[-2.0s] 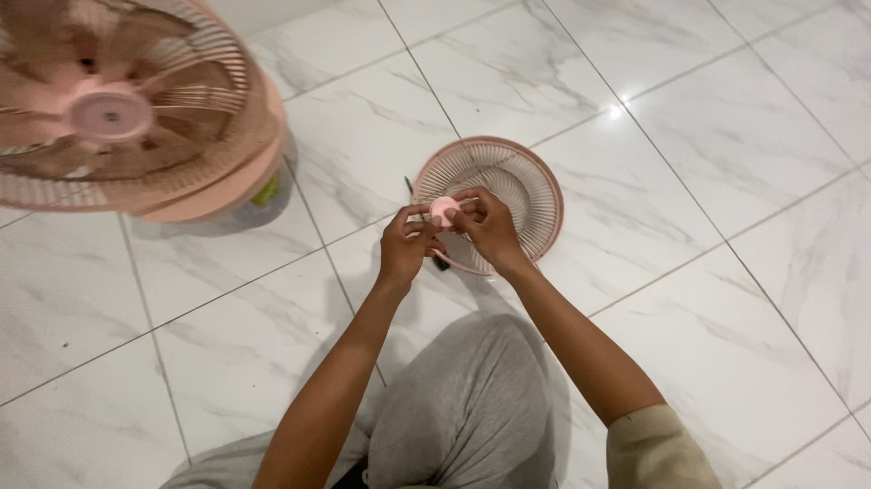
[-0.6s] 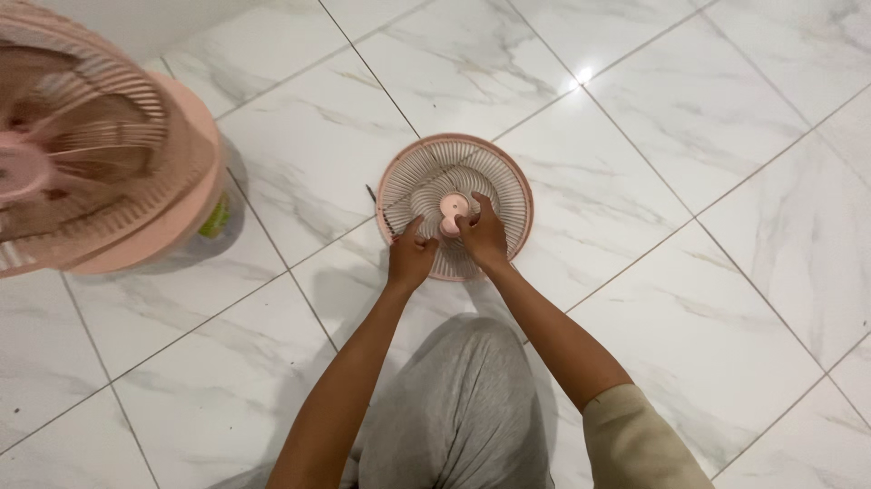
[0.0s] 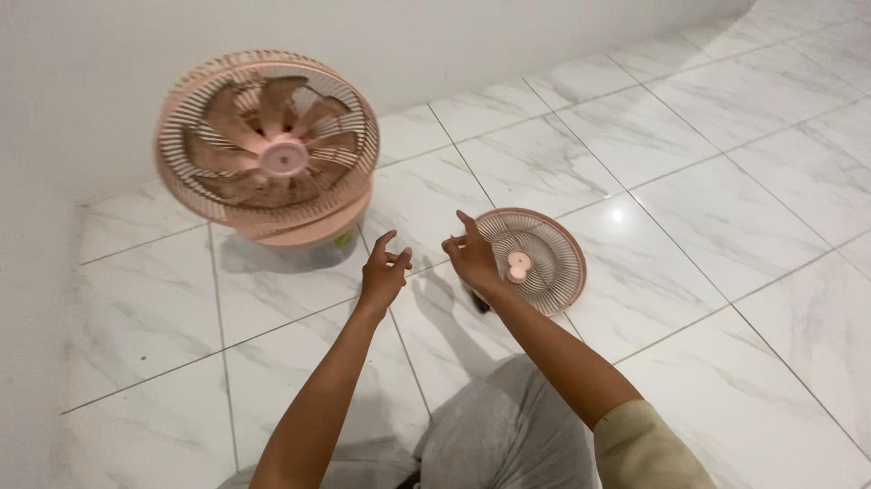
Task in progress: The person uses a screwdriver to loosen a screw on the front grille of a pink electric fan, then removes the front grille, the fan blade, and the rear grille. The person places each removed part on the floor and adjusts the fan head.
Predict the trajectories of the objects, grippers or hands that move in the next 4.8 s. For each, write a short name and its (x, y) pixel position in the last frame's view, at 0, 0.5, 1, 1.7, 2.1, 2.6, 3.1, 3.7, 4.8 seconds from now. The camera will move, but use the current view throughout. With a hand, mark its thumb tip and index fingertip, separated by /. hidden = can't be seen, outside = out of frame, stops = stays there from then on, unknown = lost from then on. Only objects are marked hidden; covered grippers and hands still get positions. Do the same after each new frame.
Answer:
pink electric fan with rear grille: (269, 147) (269, 147) (269, 147) (288, 148) (287, 151) (288, 153) (282, 159) (290, 148) (289, 150)
left hand: (409, 252)/(394, 230) (314, 230)/(319, 220) (250, 199)/(253, 182) (189, 120)/(175, 101) (180, 113)/(181, 104) (178, 112)/(182, 106) (192, 107)/(181, 85) (204, 104)/(202, 81) (201, 100)/(200, 81)
right hand: (445, 244)/(460, 211) (380, 232)/(395, 182) (355, 185)/(362, 122) (335, 78)/(338, 62) (330, 74)/(335, 69) (332, 77)/(336, 73) (309, 147)/(315, 116) (280, 187)/(284, 139) (273, 179)/(304, 140)

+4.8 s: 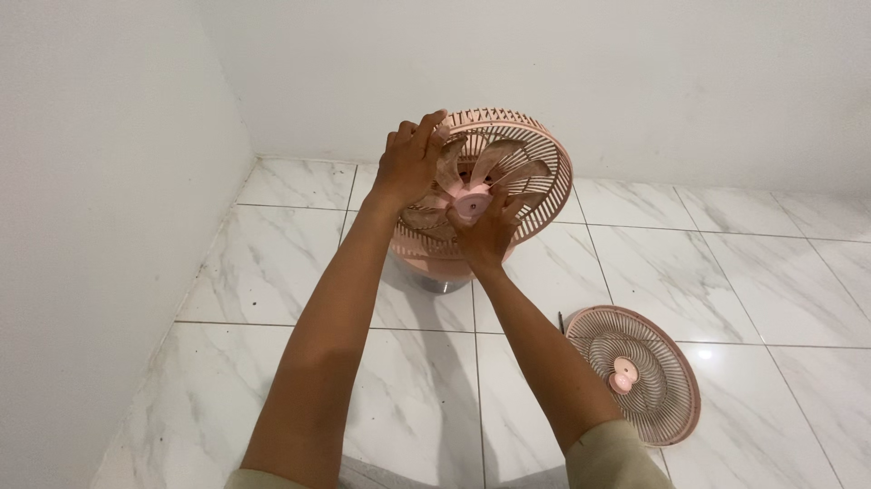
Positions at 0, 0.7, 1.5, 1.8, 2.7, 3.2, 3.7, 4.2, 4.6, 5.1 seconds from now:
right hand: (452, 209)/(495, 185) (452, 203)/(503, 189) (468, 195)/(501, 205) (457, 217)/(503, 197) (450, 210)/(495, 187) (451, 206)/(496, 193) (454, 201)/(498, 198) (462, 194)/(504, 205) (463, 208)/(506, 196) (461, 219)/(468, 187)

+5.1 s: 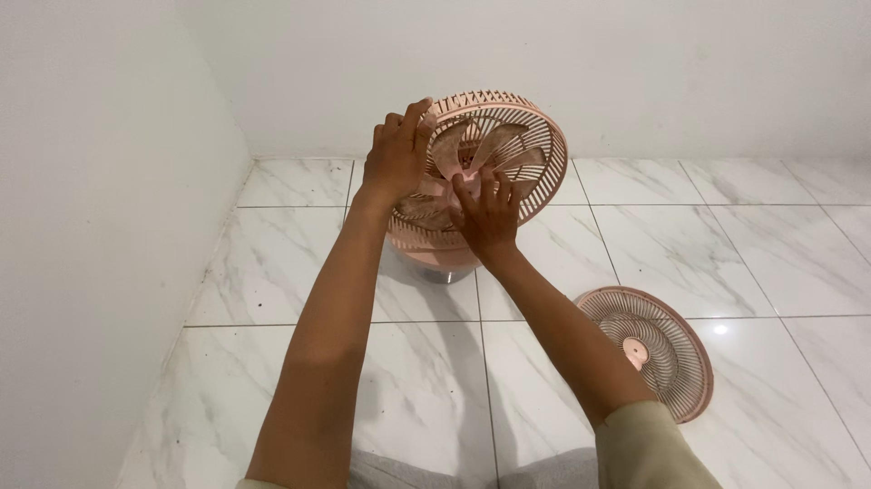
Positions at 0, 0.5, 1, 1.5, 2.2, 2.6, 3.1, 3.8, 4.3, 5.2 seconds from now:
right hand: (455, 207)/(459, 174) (445, 198)/(478, 169) (443, 188)/(491, 173) (455, 208)/(470, 181) (445, 206)/(470, 172) (442, 200)/(478, 170) (444, 196)/(486, 175) (449, 188)/(493, 181) (455, 192)/(503, 181) (446, 207)/(469, 172)

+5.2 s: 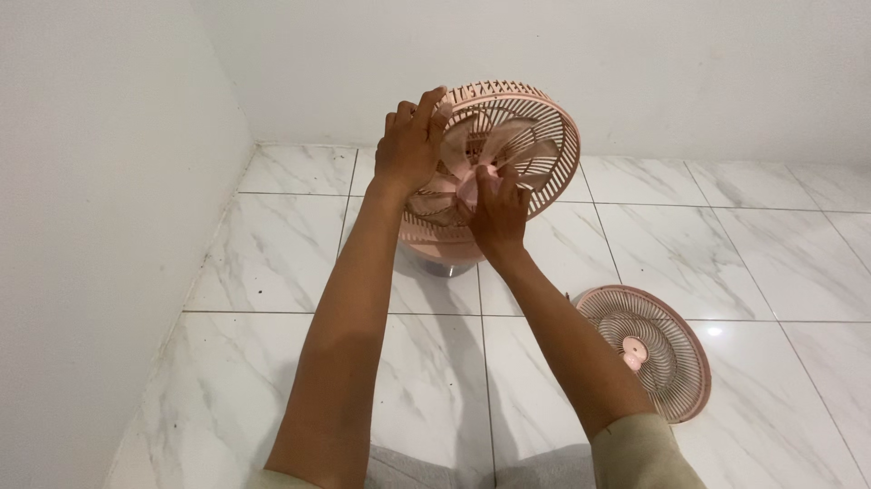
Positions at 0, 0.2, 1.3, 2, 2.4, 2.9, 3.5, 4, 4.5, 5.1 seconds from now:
right hand: (457, 201)/(482, 166) (455, 198)/(495, 166) (467, 206)/(490, 178) (456, 203)/(489, 168) (452, 192)/(499, 170) (455, 191)/(505, 174) (462, 200)/(506, 171) (471, 212)/(478, 169) (459, 204)/(494, 170) (457, 198)/(503, 176)

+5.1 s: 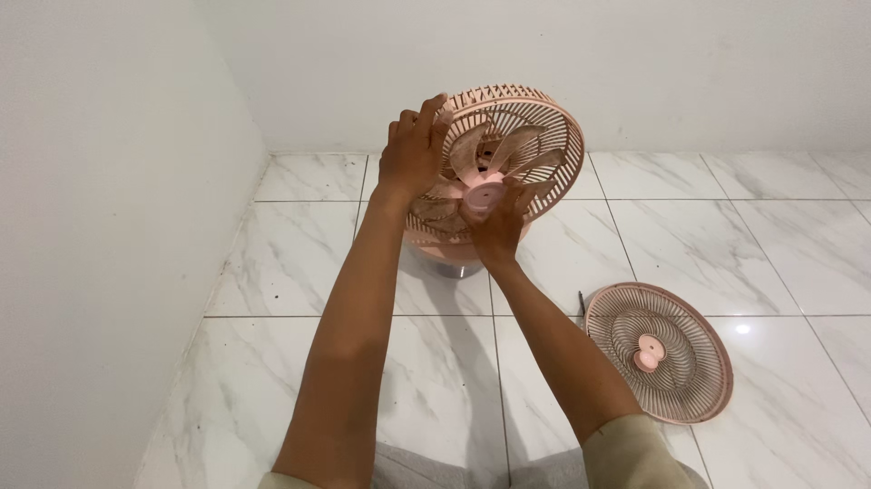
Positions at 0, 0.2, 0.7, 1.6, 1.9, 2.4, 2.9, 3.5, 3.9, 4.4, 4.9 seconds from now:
pink fan blade: (485, 194) (485, 192) (483, 191) (481, 190) (481, 194) (484, 194) (485, 194) (488, 204) (493, 212) (490, 223) (484, 246)
left hand: (448, 116)/(442, 98) (447, 116)/(441, 98) (442, 113)/(437, 95) (445, 113)/(438, 95) (444, 113)/(438, 96) (447, 115)/(440, 96) (446, 115)/(440, 96) (444, 117)/(439, 99) (445, 117)/(439, 96) (490, 202)/(482, 166) (471, 278)/(483, 223)
right hand: (461, 200)/(506, 176) (460, 198)/(507, 179) (468, 205)/(512, 181) (463, 206)/(483, 168) (460, 204)/(496, 172) (459, 199)/(504, 176) (460, 201)/(503, 176) (468, 216)/(501, 178) (474, 231)/(500, 188) (476, 246)/(500, 195) (482, 273)/(496, 227)

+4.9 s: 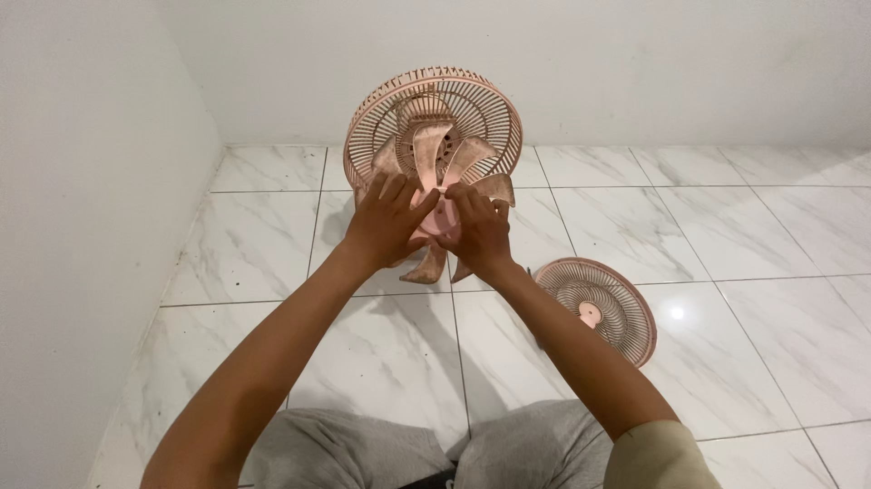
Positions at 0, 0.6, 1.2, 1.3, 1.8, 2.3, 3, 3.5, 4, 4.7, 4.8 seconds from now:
pink fan blade: (437, 213) (437, 230) (442, 219) (442, 218) (456, 228) (500, 240) (587, 272) (593, 301) (590, 312) (603, 305) (605, 303)
left hand: (426, 243)/(435, 191) (426, 252)/(431, 198) (438, 243)/(424, 196) (440, 245)/(422, 199) (448, 253)/(436, 212) (480, 250)/(481, 224) (564, 288)/(570, 259) (573, 306)/(580, 290) (571, 317)/(577, 302) (561, 312)/(567, 296) (552, 305)/(557, 289)
right hand: (436, 240)/(447, 195) (450, 250)/(440, 214) (451, 239)/(470, 201) (449, 239)/(469, 205) (463, 247)/(477, 213) (507, 254)/(517, 228) (596, 285)/(607, 267) (602, 313)/(608, 302) (599, 321)/(604, 312) (588, 305)/(600, 289) (582, 297)/(592, 280)

